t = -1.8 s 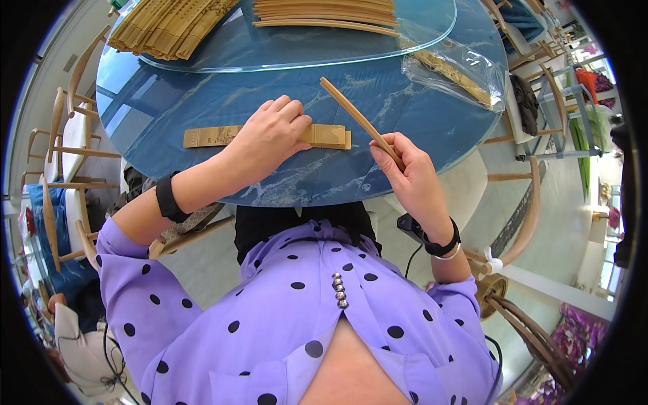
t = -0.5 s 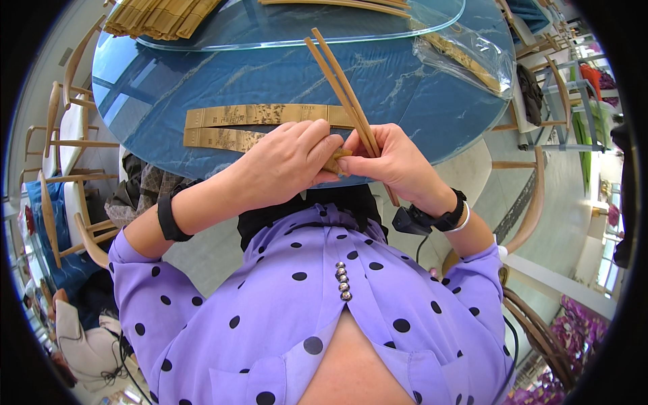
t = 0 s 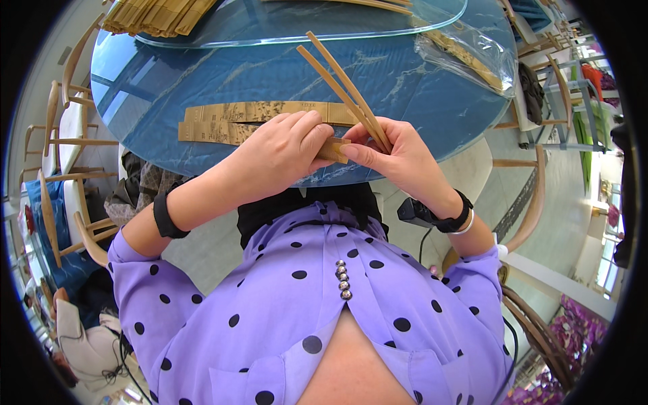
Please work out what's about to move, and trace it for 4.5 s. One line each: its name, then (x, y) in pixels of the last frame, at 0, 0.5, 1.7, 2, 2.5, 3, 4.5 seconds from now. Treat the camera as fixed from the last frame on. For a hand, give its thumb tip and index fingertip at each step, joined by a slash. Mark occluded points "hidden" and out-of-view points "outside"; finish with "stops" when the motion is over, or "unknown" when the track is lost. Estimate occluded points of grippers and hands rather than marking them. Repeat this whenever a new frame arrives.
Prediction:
pair of wooden chopsticks: (359, 109) (422, 145) (349, 161) (345, 167) (340, 158) (327, 141) (354, 151)
gold paper chopstick sleeve: (258, 136) (240, 132) (228, 109) (232, 117) (235, 110) (180, 104) (200, 102)
left hand: (328, 164)/(325, 135) (315, 149)/(306, 118) (277, 130)/(294, 143) (264, 125)/(300, 126) (275, 123)/(308, 124) (224, 106)/(264, 100) (216, 108)/(252, 108)
right hand: (344, 150)/(349, 147) (415, 154)/(430, 128) (344, 173)/(351, 147) (341, 177)/(348, 151) (342, 172)/(347, 145) (364, 163)/(365, 142) (361, 162)/(361, 143)

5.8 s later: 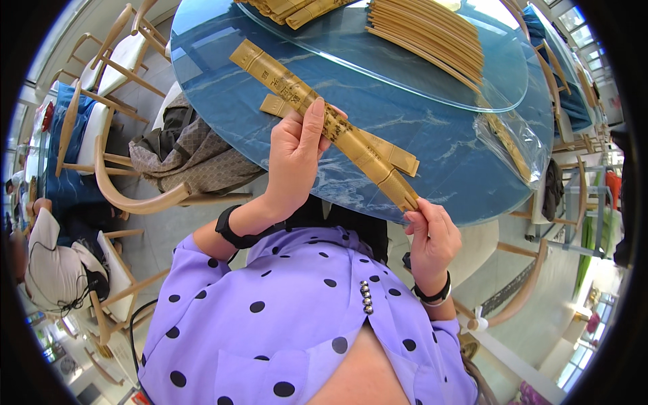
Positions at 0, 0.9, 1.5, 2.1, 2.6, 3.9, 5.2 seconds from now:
gold paper chopstick sleeve: (326, 122) (328, 127) (345, 117) outside outside hidden hidden
pair of wooden chopsticks: hidden hidden (427, 58) (427, 58) (424, 58) (402, 163) (431, 142)
left hand: (315, 100)/(342, 115) (325, 102)/(336, 123) (351, 102)/(345, 129) outside outside (354, 188)/(374, 130) (385, 174)/(401, 141)
right hand: (407, 210)/(416, 196) (376, 226)/(390, 221) (361, 228)/(363, 217) (390, 129)/(403, 107) (438, 76)/(442, 69) (420, 180)/(429, 168) (410, 164)/(404, 161)

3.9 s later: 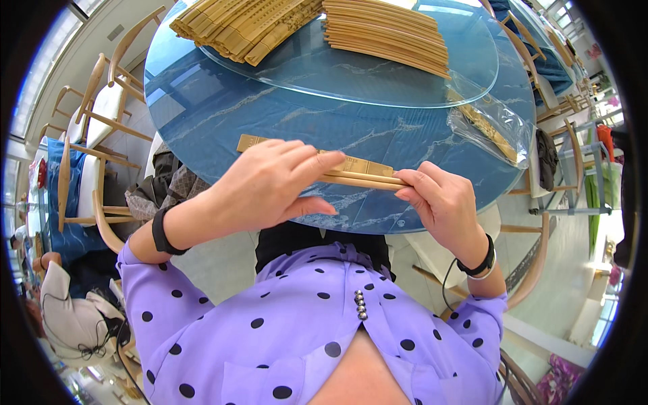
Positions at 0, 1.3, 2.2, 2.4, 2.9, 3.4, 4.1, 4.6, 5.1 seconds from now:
pair of wooden chopsticks: (373, 181) (402, 152) (394, 153) (412, 151) (444, 193) (432, 190) (376, 201) (367, 199) (363, 202)
gold paper chopstick sleeve: (319, 159) (316, 159) (312, 170) (310, 168) (304, 154) (327, 140) (294, 134) (288, 138) (291, 141)
left hand: (331, 213)/(341, 154) (363, 191)/(372, 156) (368, 203)/(369, 178) (365, 197)/(365, 170) (354, 183)/(360, 153) (344, 195)/(346, 147) (311, 163)/(323, 169) (309, 156)/(334, 160) (316, 158)/(337, 165)
right hand: (394, 192)/(402, 179) (385, 177)/(380, 174) (377, 189)/(377, 181) (402, 183)/(406, 177) (435, 203)/(453, 181) (425, 198)/(439, 185) (381, 215)/(385, 196) (375, 215)/(382, 197) (372, 217)/(377, 198)

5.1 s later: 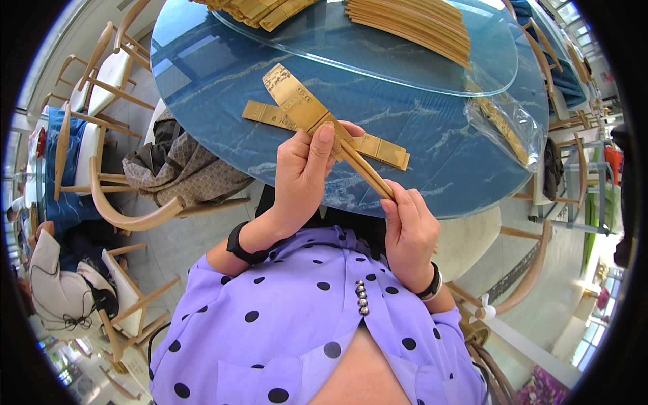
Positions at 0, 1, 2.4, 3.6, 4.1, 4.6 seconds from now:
pair of wooden chopsticks: (375, 181) (373, 181) (354, 164) (366, 181) (339, 170) (346, 180)
gold paper chopstick sleeve: (303, 107) (306, 112) (255, 92) (254, 108) (250, 81) (266, 89)
left hand: (329, 128)/(350, 139) (314, 112)/(341, 127) (286, 113)/(311, 133) (265, 110)/(315, 121) (251, 76)/(287, 98) (282, 94)/(316, 121)
right hand: (381, 199)/(388, 179) (372, 196)/(380, 177) (419, 214)/(402, 219) (423, 206)/(404, 203) (379, 244)/(390, 213) (378, 244)/(384, 232)

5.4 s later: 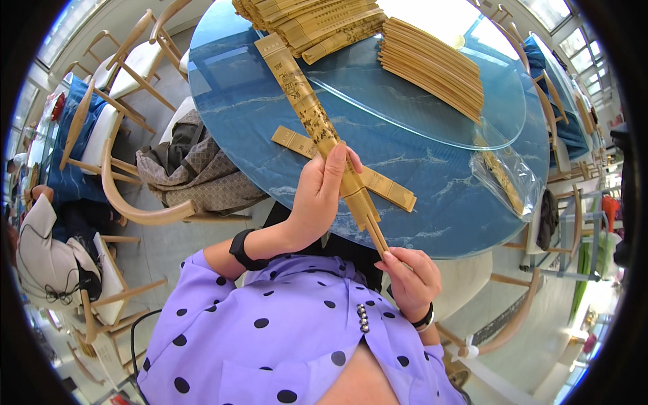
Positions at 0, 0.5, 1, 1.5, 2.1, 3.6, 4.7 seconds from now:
pair of wooden chopsticks: (374, 230) (376, 238) (382, 243) hidden hidden hidden hidden
gold paper chopstick sleeve: (322, 132) (326, 140) (326, 146) (328, 155) (343, 150) outside hidden
pair of wooden chopsticks: hidden hidden hidden hidden hidden (436, 91) (423, 97)
left hand: (335, 143)/(358, 166) (337, 147)/(359, 171) (333, 150)/(357, 174) (331, 146)/(347, 169) (350, 146)/(358, 175) outside (352, 168)/(358, 143)
right hand: (377, 262)/(385, 252) (376, 259)/(384, 249) (375, 256)/(383, 247) (369, 253)/(378, 243) (375, 251)/(377, 243) (434, 140)/(440, 128) (433, 109)/(442, 104)

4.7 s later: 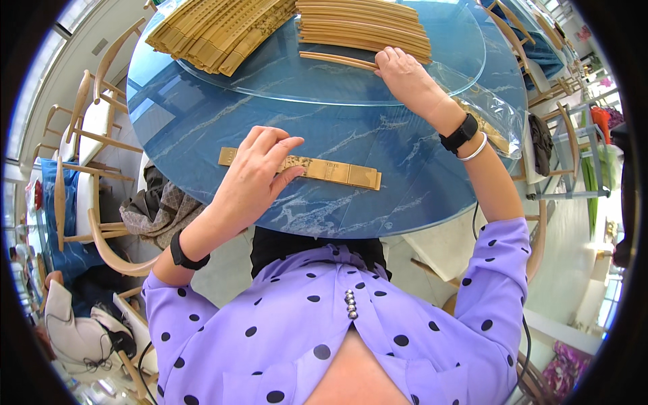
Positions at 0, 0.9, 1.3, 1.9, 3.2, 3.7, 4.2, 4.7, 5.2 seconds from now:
pair of wooden chopsticks: (359, 64) (397, 165) (378, 179) (366, 183) (422, 208) (413, 213) (361, 216) (351, 217) (345, 216)
gold paper chopstick sleeve: (301, 167) (305, 174) (291, 205) (288, 203) (274, 185) (278, 189) (260, 158) (270, 159) (277, 155)
left hand: (298, 168)/(296, 140) (325, 200)/(336, 170) (348, 237)/(339, 202) (350, 239)/(340, 217) (334, 210)/(323, 182) (339, 213)/(327, 188) (298, 190)/(305, 200) (280, 179)/(306, 183) (291, 177)/(307, 191)
right hand: (376, 72)/(383, 64) (381, 193)/(373, 190) (365, 220)/(358, 220) (352, 226)/(353, 222) (426, 217)/(436, 192) (409, 221)/(419, 200) (371, 227)/(377, 203) (362, 229)/(366, 207) (356, 228)/(362, 219)

